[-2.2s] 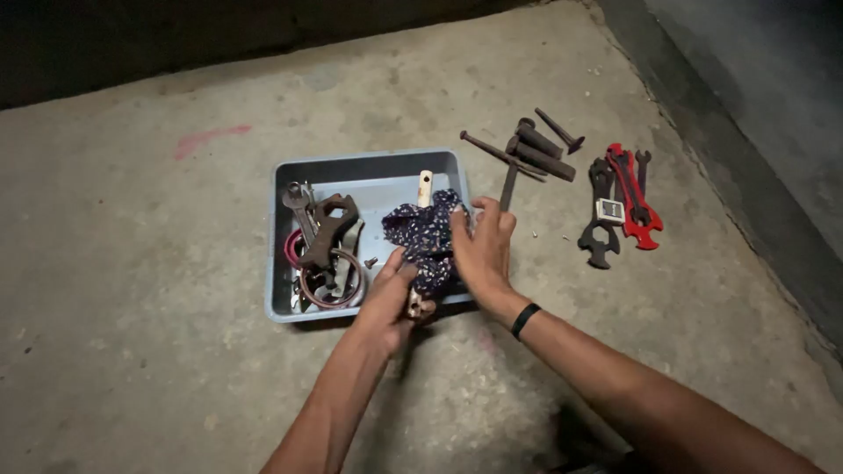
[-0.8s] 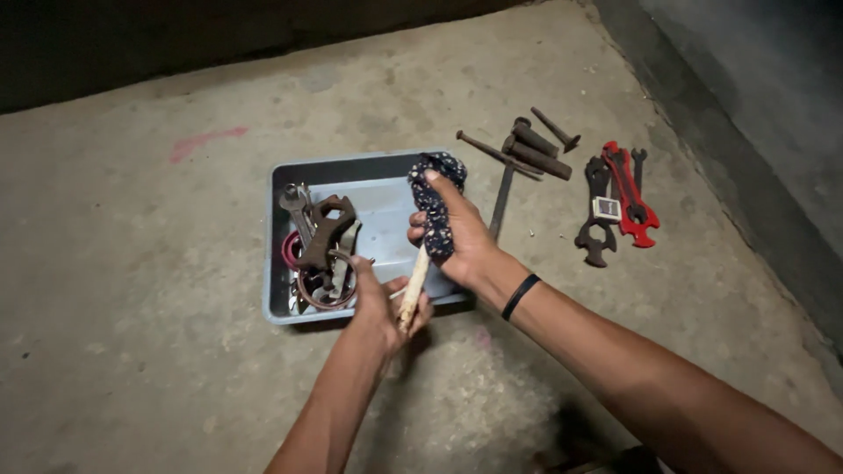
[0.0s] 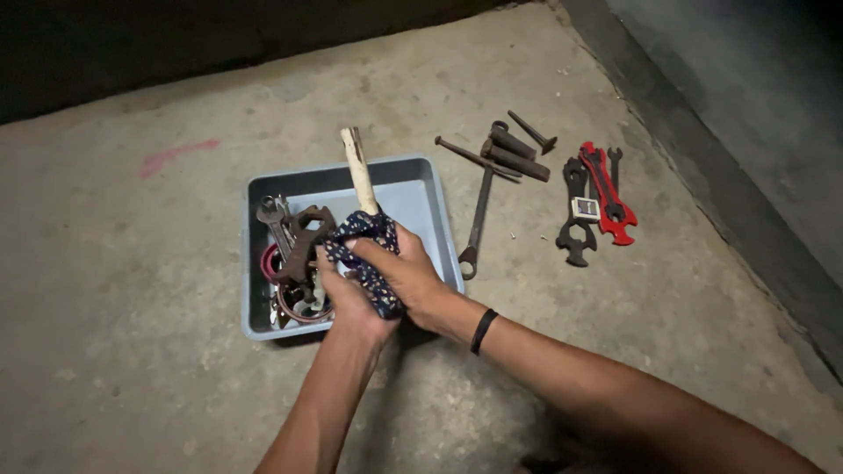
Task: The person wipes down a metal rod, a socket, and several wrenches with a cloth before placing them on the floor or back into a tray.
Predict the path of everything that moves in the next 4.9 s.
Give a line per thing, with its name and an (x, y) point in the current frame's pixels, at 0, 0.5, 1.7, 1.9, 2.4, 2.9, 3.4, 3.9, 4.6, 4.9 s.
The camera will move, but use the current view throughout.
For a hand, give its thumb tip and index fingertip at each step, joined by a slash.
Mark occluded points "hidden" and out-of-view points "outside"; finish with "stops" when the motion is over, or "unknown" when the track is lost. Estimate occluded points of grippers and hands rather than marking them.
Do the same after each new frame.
dark blue floral cloth: (366, 257) (395, 282) (360, 261) (355, 243) (453, 176) (472, 204) (391, 266) (371, 273) (389, 251) (331, 303)
white tubular socket rod: (366, 198) (376, 283) hidden hidden (423, 223) (432, 234) (426, 233) (324, 231) (312, 279) (332, 262)
left hand: (317, 248)/(373, 232) (234, 163)/(279, 176) (290, 192)/(354, 203) (319, 230)/(376, 240) (246, 245)/(310, 237) (227, 231)/(277, 219) (331, 210)/(366, 216) (344, 211)/(356, 223) (264, 227)/(294, 230) (314, 231)/(330, 222)
right hand: (353, 243)/(352, 235) (394, 307)/(401, 276) (351, 286)/(361, 251) (339, 250)/(344, 212) (460, 148)/(452, 161) (485, 184)/(470, 193) (389, 246)/(382, 248) (354, 276)/(361, 235) (367, 244)/(373, 238) (349, 311)/(337, 273)

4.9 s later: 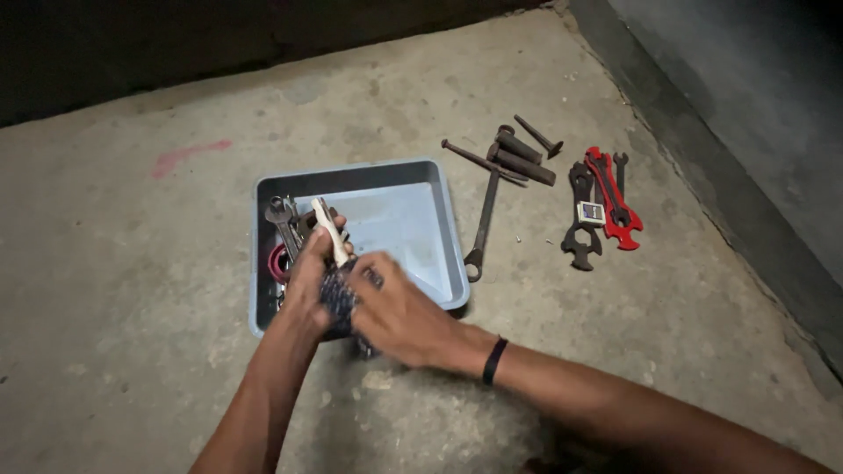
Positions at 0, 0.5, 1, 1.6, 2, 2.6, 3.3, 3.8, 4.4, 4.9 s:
dark blue floral cloth: (342, 300) (358, 276) (384, 226) (382, 223) (353, 293) (393, 188) (383, 349) (388, 313) (369, 314) (389, 318)
white tubular socket rod: (342, 261) (371, 280) (385, 292) (370, 273) (332, 269) (373, 263) (359, 261) (371, 267) (344, 240) (355, 252)
left hand: (325, 229)/(341, 221) (328, 227)/(367, 222) (392, 250)/(396, 244) (317, 221)/(381, 226) (268, 227)/(339, 216) (367, 241)/(351, 223) (290, 228)/(332, 235) (361, 255)/(356, 242) (347, 233)/(341, 222) (374, 253)/(369, 259)
right hand: (360, 308)/(349, 270) (365, 279)/(333, 250) (399, 213)/(394, 183) (398, 219)/(400, 192) (362, 295)/(358, 273) (411, 179)/(417, 158) (367, 317)/(359, 305) (396, 285)/(386, 282) (362, 287)/(347, 261) (375, 287)/(366, 279)

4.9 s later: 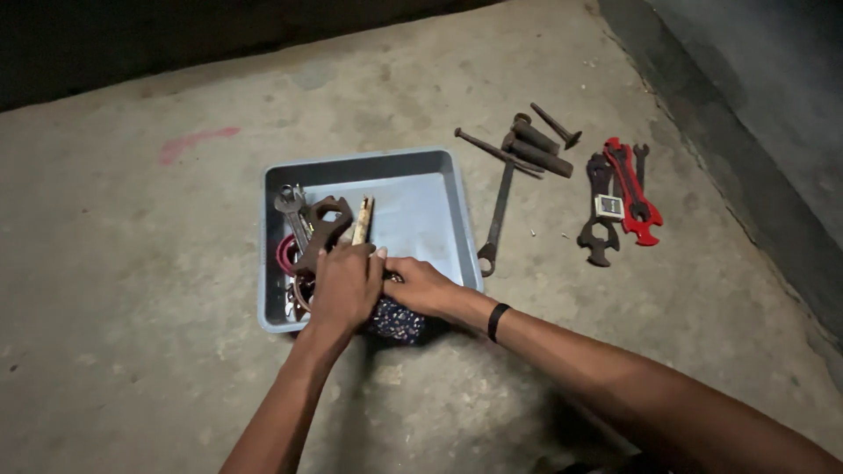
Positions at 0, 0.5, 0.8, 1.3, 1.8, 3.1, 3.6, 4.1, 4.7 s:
dark blue floral cloth: (394, 316) (440, 280) (470, 253) (487, 252) (499, 260) (541, 274) (539, 274) (554, 269) (564, 268)
white tubular socket rod: (360, 250) (392, 229) stops
long dark ring wrench: (503, 192) (503, 192) (503, 192) (503, 192) (503, 192) (515, 161) (517, 164) stops
left hand: (380, 251)/(374, 255) (424, 206)/(423, 206) (455, 197)/(456, 191) (472, 212)/(470, 189) (450, 225)/(455, 194) (508, 197)/(497, 192) (512, 196)/(500, 196) (517, 205)/(503, 197) (516, 217)/(500, 201)
right hand: (380, 284)/(372, 275) (428, 228)/(431, 240) (457, 213)/(457, 208) (478, 220)/(475, 202) (488, 228)/(480, 211) (539, 234)/(518, 202) (535, 246)/(541, 216) (574, 249)/(565, 222) (569, 230)/(568, 224)

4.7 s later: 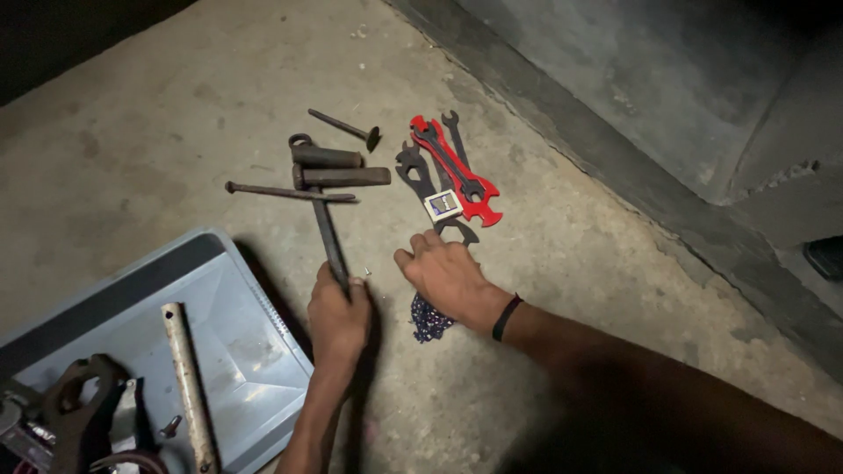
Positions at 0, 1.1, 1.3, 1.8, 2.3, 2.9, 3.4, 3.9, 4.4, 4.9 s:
dark blue floral cloth: (431, 315) (327, 388) (304, 413) (249, 467) (179, 439) (167, 438) (168, 441) (170, 437) (181, 421) (210, 404)
tiny silver metal piece: hidden (277, 350) (247, 374) hidden hidden hidden hidden hidden hidden hidden
left hand: (354, 278)/(329, 261) (272, 345)/(274, 333) (242, 371)/(242, 348) (174, 405)/(182, 394) (169, 409)/(170, 389) (173, 412)/(177, 390) (180, 409)/(185, 394) (184, 406)/(194, 391) (185, 403)/(187, 387) (189, 413)/(193, 396)
right hand: (419, 268)/(416, 260) (289, 359)/(280, 339) (260, 386)/(248, 364) (203, 415)/(211, 395) (169, 423)/(175, 396) (167, 473)/(137, 454) (165, 471)/(151, 449) outside/(153, 458) (174, 441)/(172, 426) (193, 417)/(200, 429)

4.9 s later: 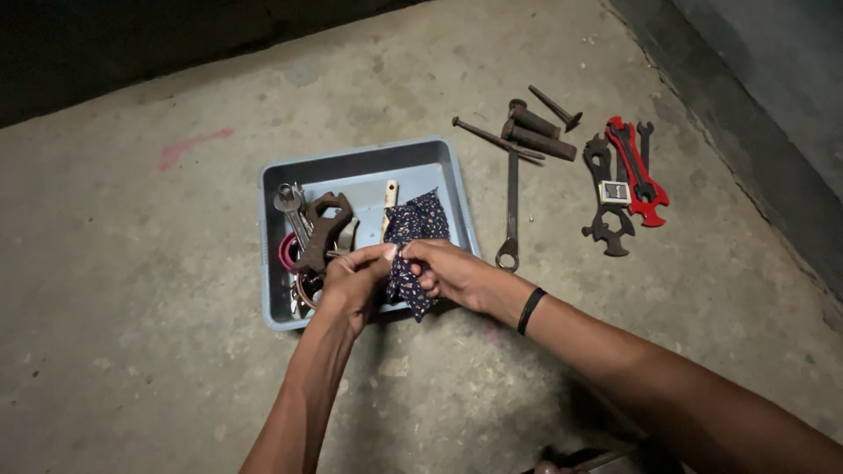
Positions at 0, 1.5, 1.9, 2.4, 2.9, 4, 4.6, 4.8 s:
dark blue floral cloth: (416, 248) (416, 250) (416, 250) (414, 253) (407, 260) (412, 267) stops
left hand: (393, 257)/(395, 250) (388, 253)/(386, 276) (391, 256)/(397, 272) (409, 276)/(393, 264) (375, 244)/(387, 275) (392, 243)/(394, 239) (389, 253)/(395, 253) (389, 253)/(393, 261)
right hand: (405, 251)/(406, 260) (401, 265)/(404, 253) (400, 267)/(401, 253) (405, 244)/(405, 245) (410, 235)/(412, 242) (412, 239)/(412, 231) (408, 252)/(406, 238) (409, 256)/(406, 242)

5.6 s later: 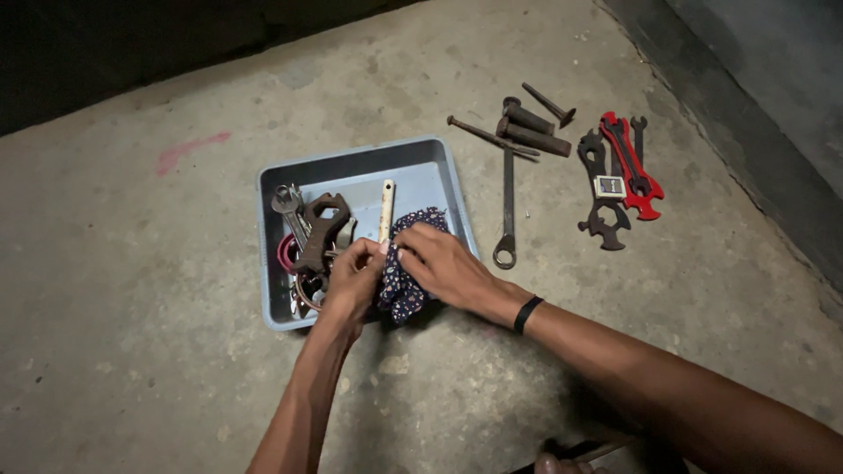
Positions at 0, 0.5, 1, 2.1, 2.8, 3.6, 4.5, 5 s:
right hand: (401, 256)/(401, 244) (402, 250)/(403, 249) (403, 248)/(401, 259) (401, 256)/(407, 250) (395, 274)/(389, 259) (399, 268)/(403, 258) (400, 258)/(400, 244) (390, 270)/(389, 252)

